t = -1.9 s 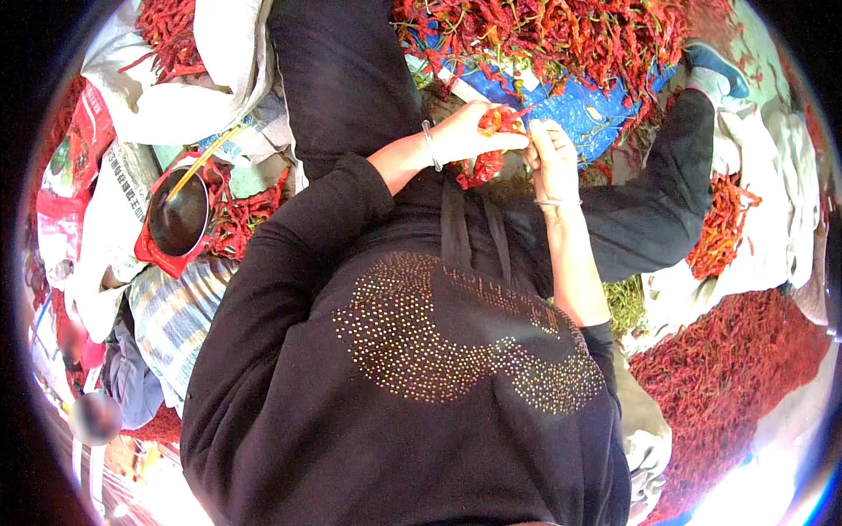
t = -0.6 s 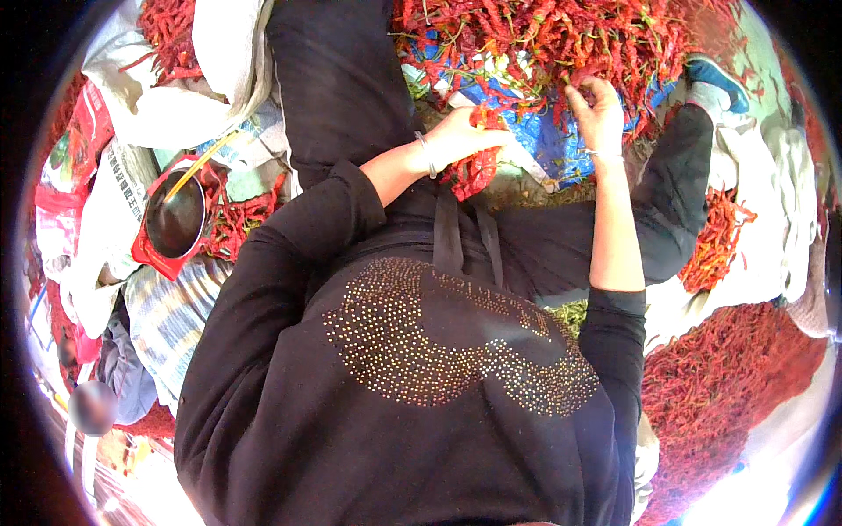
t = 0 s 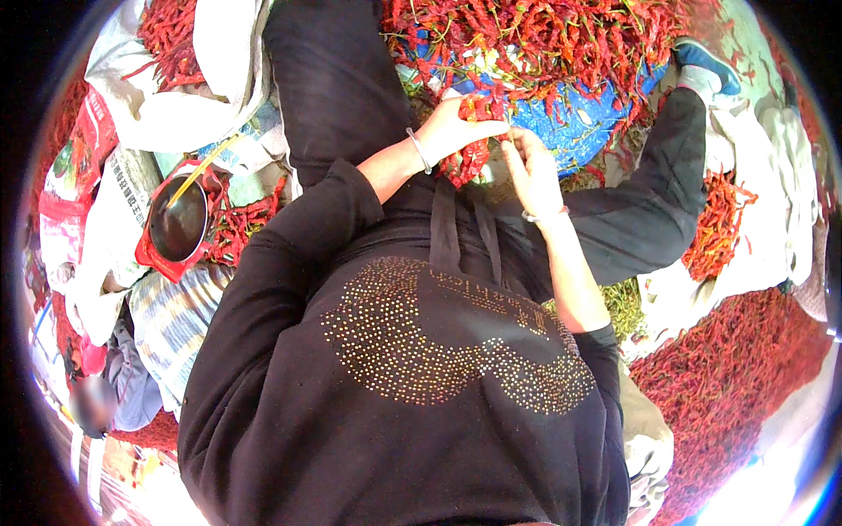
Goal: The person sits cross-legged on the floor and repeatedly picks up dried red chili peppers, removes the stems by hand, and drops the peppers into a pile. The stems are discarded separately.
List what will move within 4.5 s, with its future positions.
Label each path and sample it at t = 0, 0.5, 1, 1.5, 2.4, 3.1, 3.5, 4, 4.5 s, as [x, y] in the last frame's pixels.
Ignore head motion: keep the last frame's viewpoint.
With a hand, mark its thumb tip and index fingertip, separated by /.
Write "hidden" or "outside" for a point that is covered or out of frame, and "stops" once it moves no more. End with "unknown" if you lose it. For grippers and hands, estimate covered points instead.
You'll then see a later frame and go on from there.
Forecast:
bunch of dried red chilies: [471, 142] [499, 161] [477, 144] [479, 152] [477, 130] [480, 149] [478, 130] [306, 96] hidden
dried red chili: hidden hidden hidden hidden [533, 98] [511, 117] hidden hidden hidden
left hand: [501, 128]/[503, 119] [494, 153]/[510, 137] [506, 122]/[507, 119] [510, 136]/[512, 131] [501, 110]/[505, 104] [508, 145]/[506, 134] [504, 113]/[506, 101] [330, 65]/[339, 55] unknown
right hand: [509, 145]/[509, 140] [511, 135]/[500, 139] [549, 115]/[560, 115] [510, 155]/[516, 151] [546, 105]/[546, 101] [525, 116]/[529, 108] [584, 95]/[588, 90] [506, 98]/[501, 91] [470, 83]/[466, 70]

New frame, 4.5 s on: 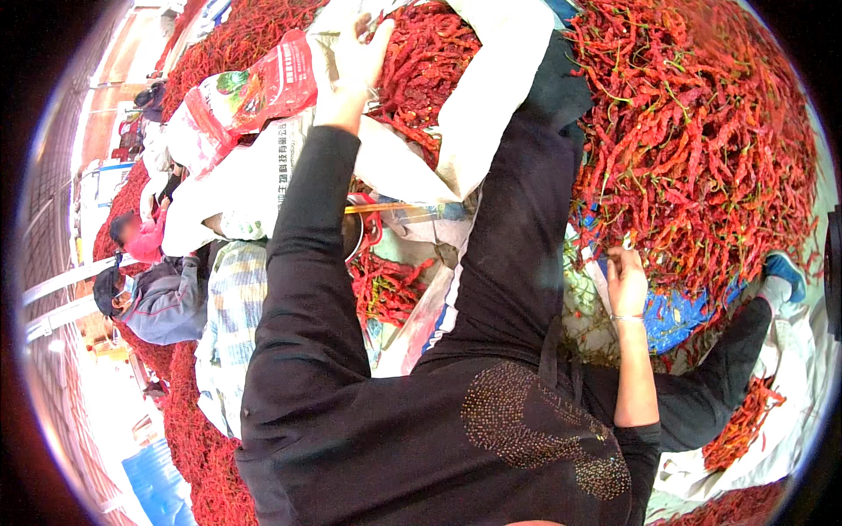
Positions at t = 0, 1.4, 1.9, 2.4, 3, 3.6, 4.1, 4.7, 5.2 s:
small bunch of dried red chilies: hidden hidden [602, 310] [627, 306] [622, 322] [610, 328] [599, 333] [613, 305] [613, 297]
left hand: [382, 23]/[371, 16] [618, 332]/[617, 330] [624, 298]/[624, 307] [644, 299]/[644, 307] [645, 308]/[641, 318] [615, 345]/[605, 350] [625, 331]/[620, 334] [629, 305]/[625, 310] [624, 281]/[621, 288]
right hand: [613, 263]/[615, 251] [617, 332]/[616, 330] [666, 302]/[671, 296] [654, 320]/[656, 312] [627, 344]/[627, 336] [613, 349]/[615, 337] [645, 331]/[643, 333] [660, 310]/[659, 311] [681, 355]/[675, 363]

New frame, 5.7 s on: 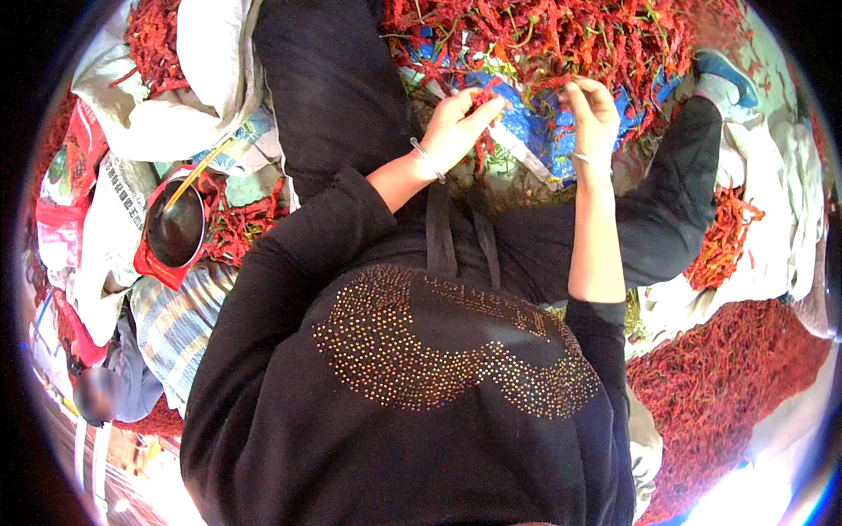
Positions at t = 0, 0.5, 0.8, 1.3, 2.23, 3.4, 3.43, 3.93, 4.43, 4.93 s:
small bunch of dried red chilies: [483, 116] [509, 145] [503, 149] [463, 120] [486, 145] [476, 142] [480, 143] [450, 132] [421, 151] [443, 152]
dried red chili: [558, 82] [522, 140] hidden hidden hidden hidden hidden hidden hidden hidden
left hand: [498, 103]/[505, 104] [519, 155]/[515, 147] [520, 155]/[512, 157] [479, 103]/[493, 98] [500, 154]/[490, 149] [495, 145]/[496, 145] [500, 149]/[500, 149] [477, 134]/[479, 147] [439, 119]/[449, 132] [462, 122]/[469, 131]
right hand: [571, 86]/[572, 83] [530, 151]/[528, 144] [535, 141]/[536, 148] [486, 160]/[499, 156] [508, 158]/[503, 161] [498, 166]/[488, 165] [496, 172]/[485, 168] [711, 291]/[712, 261] outside [631, 141]/[638, 135]

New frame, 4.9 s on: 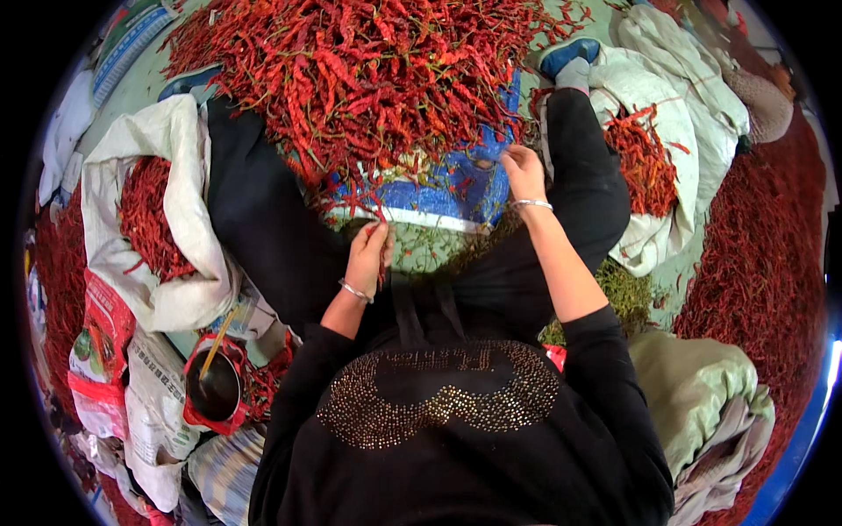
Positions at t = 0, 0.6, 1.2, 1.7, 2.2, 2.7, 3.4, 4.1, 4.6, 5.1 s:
few stray chili scraps: hidden hidden hidden [525, 174] [530, 129] hidden hidden hidden hidden hidden
right hand: [496, 156]/[501, 148] [524, 143]/[522, 125] outside [535, 172]/[537, 164] [536, 141]/[532, 136] [542, 107]/[541, 91] [535, 27]/[529, 24] [545, 63]/[548, 65] [429, 54]/[425, 49] [335, 193]/[323, 188]

